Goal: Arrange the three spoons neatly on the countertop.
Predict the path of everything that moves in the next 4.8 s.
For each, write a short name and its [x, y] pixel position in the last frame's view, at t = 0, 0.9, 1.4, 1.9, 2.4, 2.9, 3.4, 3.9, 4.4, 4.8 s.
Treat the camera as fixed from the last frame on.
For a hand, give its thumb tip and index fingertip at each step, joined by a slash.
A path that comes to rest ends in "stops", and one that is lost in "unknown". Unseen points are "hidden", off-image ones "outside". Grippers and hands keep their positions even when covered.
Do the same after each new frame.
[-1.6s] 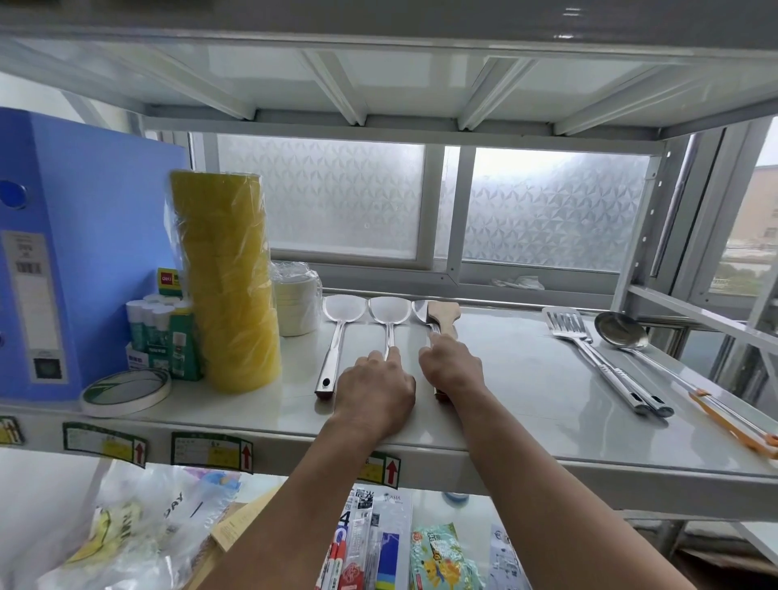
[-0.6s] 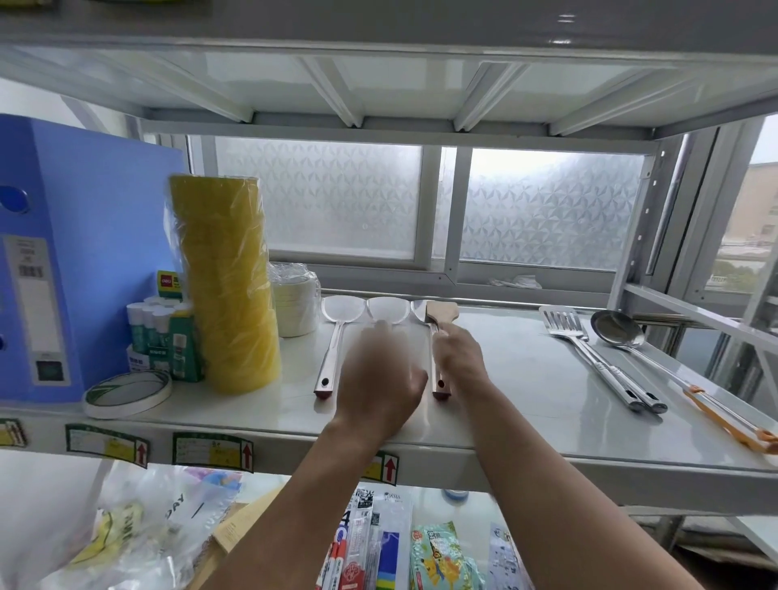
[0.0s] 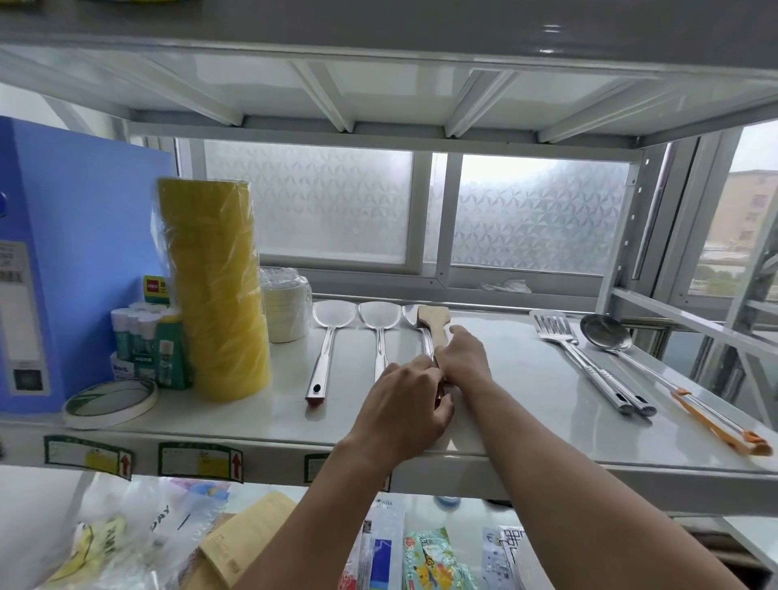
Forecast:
wooden spatula: [439, 335] [492, 326] [482, 336] [480, 341] stops
right hand: [444, 352]/[451, 333] [507, 356]/[501, 342] [490, 361]/[482, 350] [485, 356]/[481, 359] [481, 356]/[480, 355] [476, 360]/[476, 358] [479, 358]/[477, 359] [476, 361]/[480, 362] [477, 360]/[482, 354] [479, 360]/[482, 356]

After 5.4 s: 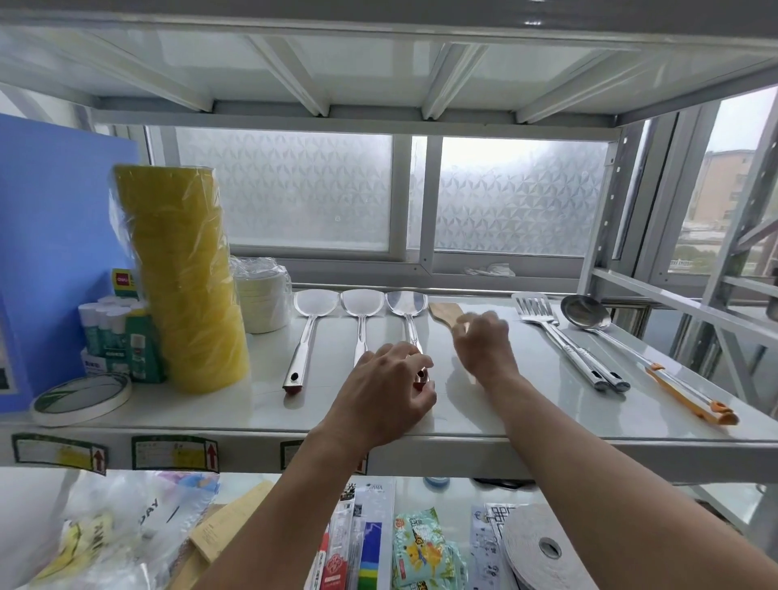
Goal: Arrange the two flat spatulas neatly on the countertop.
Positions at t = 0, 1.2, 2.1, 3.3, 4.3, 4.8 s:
slotted steel spatula: [553, 332] [562, 325] [517, 325] [507, 317] [512, 325] [511, 326]
slotted steel spatula: [570, 342] [575, 331] [574, 333] [570, 333] [554, 331] [552, 330]
left hand: [431, 379]/[431, 363] [578, 348]/[548, 328] [532, 352]/[522, 340] [546, 333]/[520, 328] [544, 360]/[529, 350] [545, 363]/[533, 356]
right hand: [464, 325]/[461, 325] [594, 354]/[577, 344] [580, 361]/[571, 349] [576, 360]/[565, 364] [565, 358]/[566, 360] [564, 353]/[568, 356]

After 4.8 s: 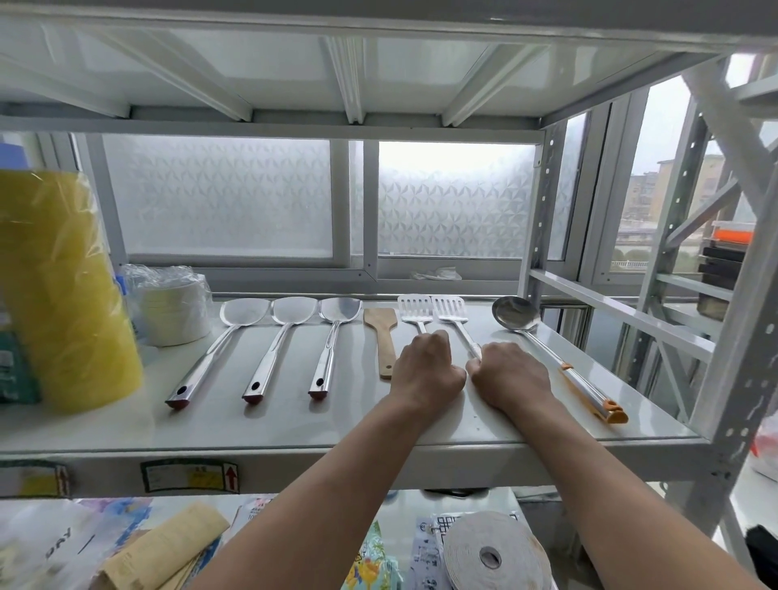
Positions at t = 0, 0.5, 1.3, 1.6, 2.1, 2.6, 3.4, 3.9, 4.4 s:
steel ladle with orange handle: [554, 356] [554, 356] [554, 356] [554, 356] [554, 356] [554, 356] [554, 356] [548, 353] [541, 341]
left hand: [454, 366]/[444, 360] [452, 368]/[441, 363] [452, 366]/[440, 360] [453, 367]/[440, 359] [454, 366]/[438, 358] [453, 366]/[438, 356] [455, 343]/[448, 339] stops
right hand: [478, 356]/[486, 358] [479, 356]/[487, 359] [473, 358]/[482, 359] [472, 356]/[481, 358] [468, 357]/[479, 357] [469, 358]/[480, 357] [535, 323]/[538, 329] [557, 375]/[572, 381] [555, 354]/[553, 365]

